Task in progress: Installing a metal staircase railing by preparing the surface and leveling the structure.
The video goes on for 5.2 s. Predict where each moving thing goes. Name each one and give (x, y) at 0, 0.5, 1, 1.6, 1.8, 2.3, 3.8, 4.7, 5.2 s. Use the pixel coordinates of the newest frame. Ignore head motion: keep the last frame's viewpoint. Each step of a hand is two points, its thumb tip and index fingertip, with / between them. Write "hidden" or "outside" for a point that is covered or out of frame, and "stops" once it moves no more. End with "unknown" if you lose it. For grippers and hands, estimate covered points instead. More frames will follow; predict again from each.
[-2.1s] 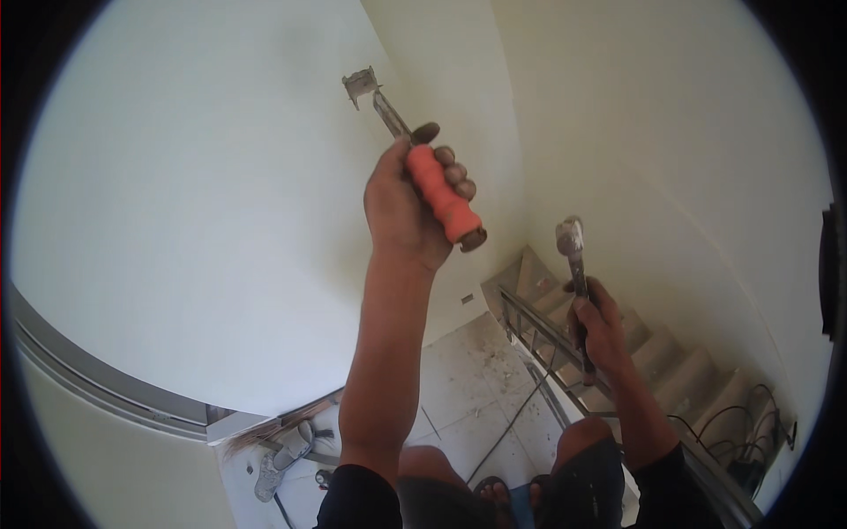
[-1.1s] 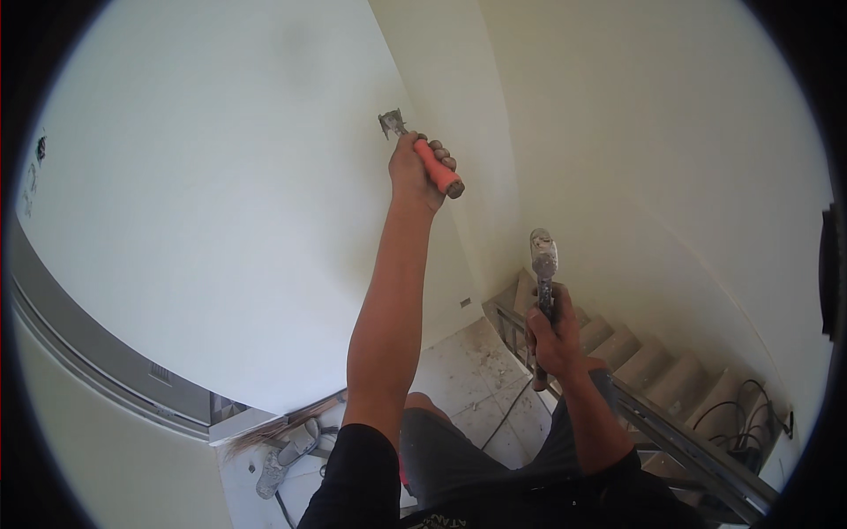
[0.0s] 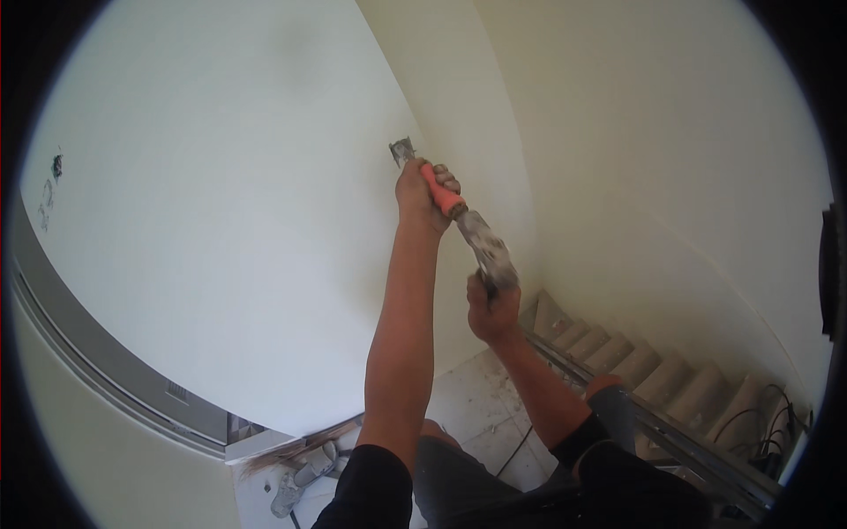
paint-spattered hammer: (490, 264) (489, 247) (489, 248) (511, 268) (492, 252) (502, 259) (509, 281) (491, 280) (489, 274)
right hand: (468, 278)/(472, 281) (477, 268)/(483, 279) (467, 268)/(473, 271) (478, 271)/(479, 278) (465, 258)/(467, 263) (479, 260)/(478, 263) (489, 294)/(493, 305) (469, 275)/(472, 272) (470, 276)/(472, 271)

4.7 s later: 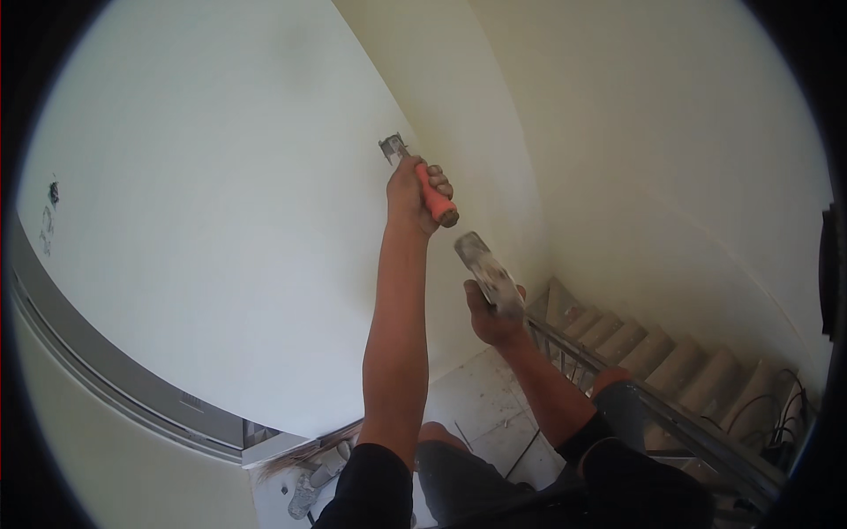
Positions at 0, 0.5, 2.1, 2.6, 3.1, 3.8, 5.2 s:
paint-spattered hammer: (491, 283) (489, 277) (507, 288) (505, 287) (491, 265) (501, 289) (526, 299)
right hand: (468, 279)/(471, 276) (469, 280)/(471, 275) (487, 296)/(494, 317) (486, 294)/(492, 313) (468, 272)/(474, 287) (474, 293)/(482, 307) (480, 269)/(482, 286)

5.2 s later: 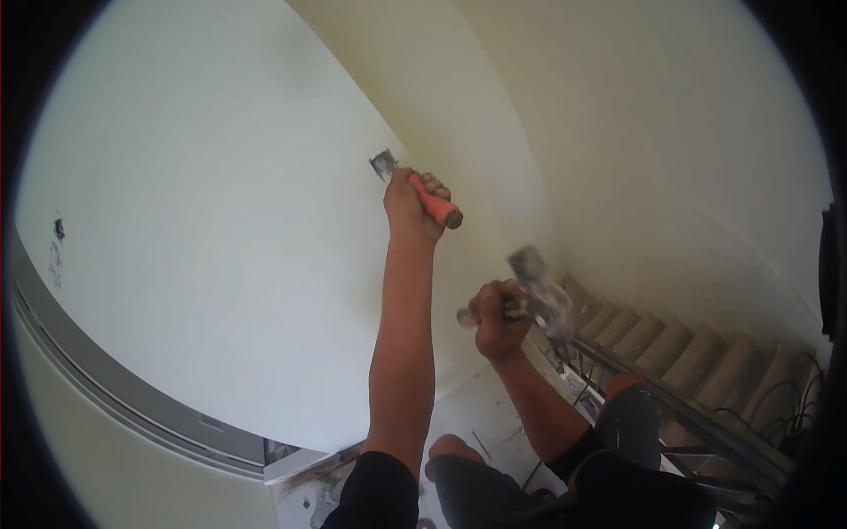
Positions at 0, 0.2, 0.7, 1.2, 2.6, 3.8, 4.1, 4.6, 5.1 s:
steel chisel with orange grip: (421, 190) (412, 193) (421, 183) (428, 172) (423, 169) (440, 176) (432, 161) (429, 133) (430, 136)
paint-spattered hammer: (527, 304) (494, 277) (522, 275) (557, 274) (517, 235) (550, 256) (548, 244) (504, 164) (526, 138)
left hand: (410, 169)/(412, 175) (409, 168)/(411, 174) (409, 164)/(416, 171) (410, 160)/(415, 163) (407, 159)/(411, 159) (425, 163)/(432, 167) (415, 151)/(421, 154) (413, 134)/(414, 130) (417, 138)/(418, 134)
right hand: (476, 277)/(480, 294) (468, 275)/(475, 290) (490, 282)/(499, 304) (522, 284)/(535, 309) (481, 247)/(494, 265) (517, 269)/(531, 289) (515, 260)/(530, 277) (469, 188)/(495, 212) (479, 187)/(504, 210)

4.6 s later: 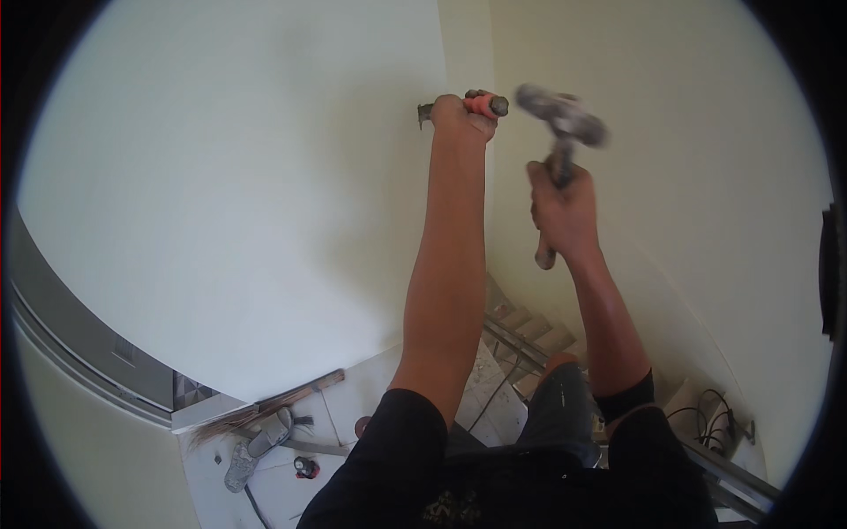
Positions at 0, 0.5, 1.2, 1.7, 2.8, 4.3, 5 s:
steel chisel with orange grip: (474, 106) (475, 109) (467, 130) (464, 141) (444, 142) (452, 150) (428, 148)
paint-spattered hammer: (562, 156) (582, 146) (535, 187) (532, 215) (535, 236) (504, 236) (498, 243)
left hand: (461, 101)/(461, 98) (464, 105)/(465, 103) (461, 116)/(460, 116) (454, 120)/(456, 122) (429, 119)/(453, 114) (441, 124)/(453, 134) (424, 119)/(430, 124)
right hand: (529, 162)/(541, 186) (534, 164)/(542, 187) (515, 199)/(522, 218) (509, 214)/(509, 225) (514, 246)/(518, 264) (500, 252)/(506, 253) (498, 256)/(505, 250)

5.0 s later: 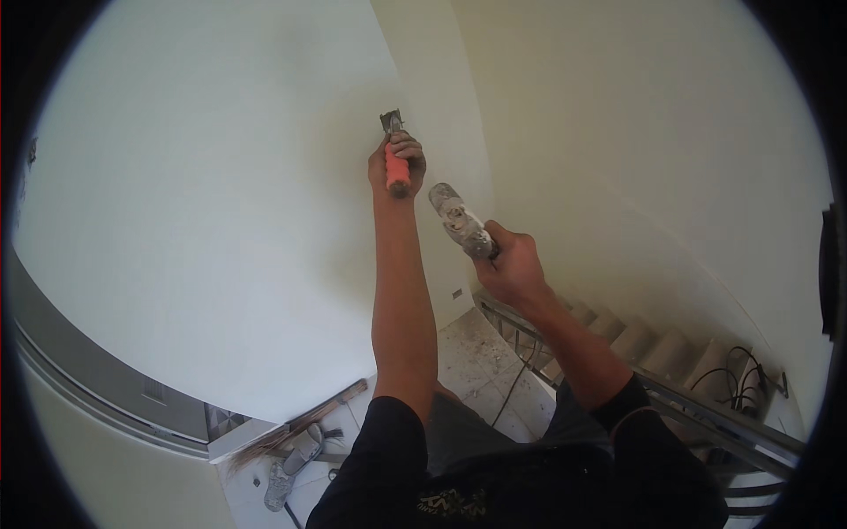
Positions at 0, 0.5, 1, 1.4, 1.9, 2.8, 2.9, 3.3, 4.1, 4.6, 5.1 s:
steel chisel with orange grip: (396, 156) (382, 149) (387, 147) (384, 149) (391, 143) (405, 142) (414, 156) (418, 147) (415, 121) (413, 135) (406, 162)
paint-spattered hammer: (474, 235) (419, 219) (420, 219) (413, 222) (428, 221) (455, 213) (478, 230) (512, 259) (537, 170) (511, 196) (501, 213)
left hand: (386, 130)/(392, 133) (383, 130)/(383, 130) (387, 124)/(390, 124) (383, 127)/(385, 127) (387, 123)/(391, 122) (395, 126)/(403, 130) (396, 132)/(406, 140) (402, 128)/(416, 135) (397, 110)/(402, 108) (392, 120)/(404, 122) (390, 132)/(402, 141)
right hand: (475, 248)/(482, 241) (443, 228)/(448, 216) (437, 227)/(443, 216) (439, 230)/(440, 217) (447, 225)/(452, 218) (463, 231)/(470, 227) (482, 251)/(487, 251) (500, 276)/(504, 281) (496, 172)/(502, 199) (462, 190)/(468, 205) (487, 223)/(494, 240)

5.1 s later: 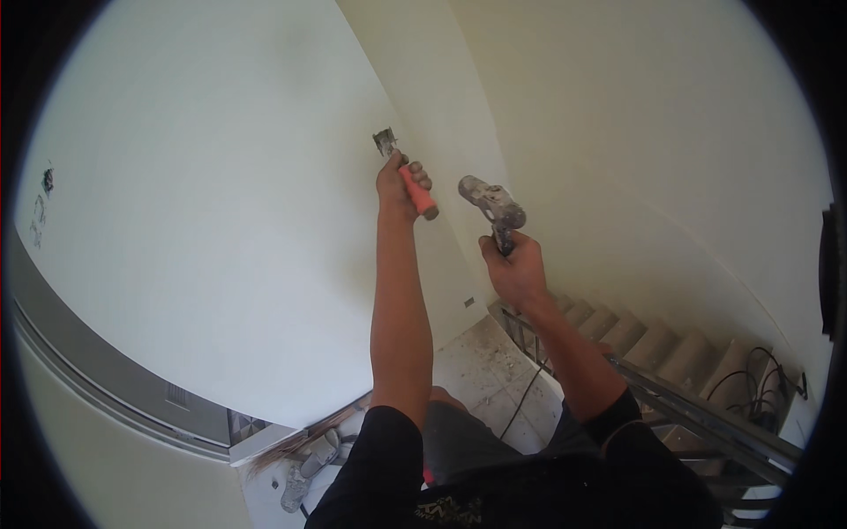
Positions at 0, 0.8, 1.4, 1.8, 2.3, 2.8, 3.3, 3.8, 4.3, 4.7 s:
steel chisel with orange grip: (408, 177) (406, 169) (406, 172) (404, 174) (405, 168) (407, 171) (407, 171) (408, 173) (419, 163) (417, 148)
paint-spattered hammer: (499, 225) (504, 242) (465, 234) (487, 250) (508, 245) (494, 241) (462, 238) (461, 239) (493, 244) (505, 214)
left hand: (391, 149)/(402, 158) (390, 144)/(403, 151) (389, 143)/(400, 150) (390, 150)/(402, 157) (390, 147)/(401, 153) (390, 148)/(405, 156) (391, 146)/(404, 155) (391, 154)/(404, 163) (401, 142)/(416, 149) (399, 133)/(411, 135)
right hand: (485, 235)/(493, 252) (485, 253)/(489, 268) (457, 247)/(463, 254) (471, 258)/(476, 272) (477, 243)/(487, 266) (476, 246)/(479, 262) (448, 244)/(450, 260) (440, 252)/(445, 260) (473, 254)/(480, 274) (480, 228)/(490, 249)

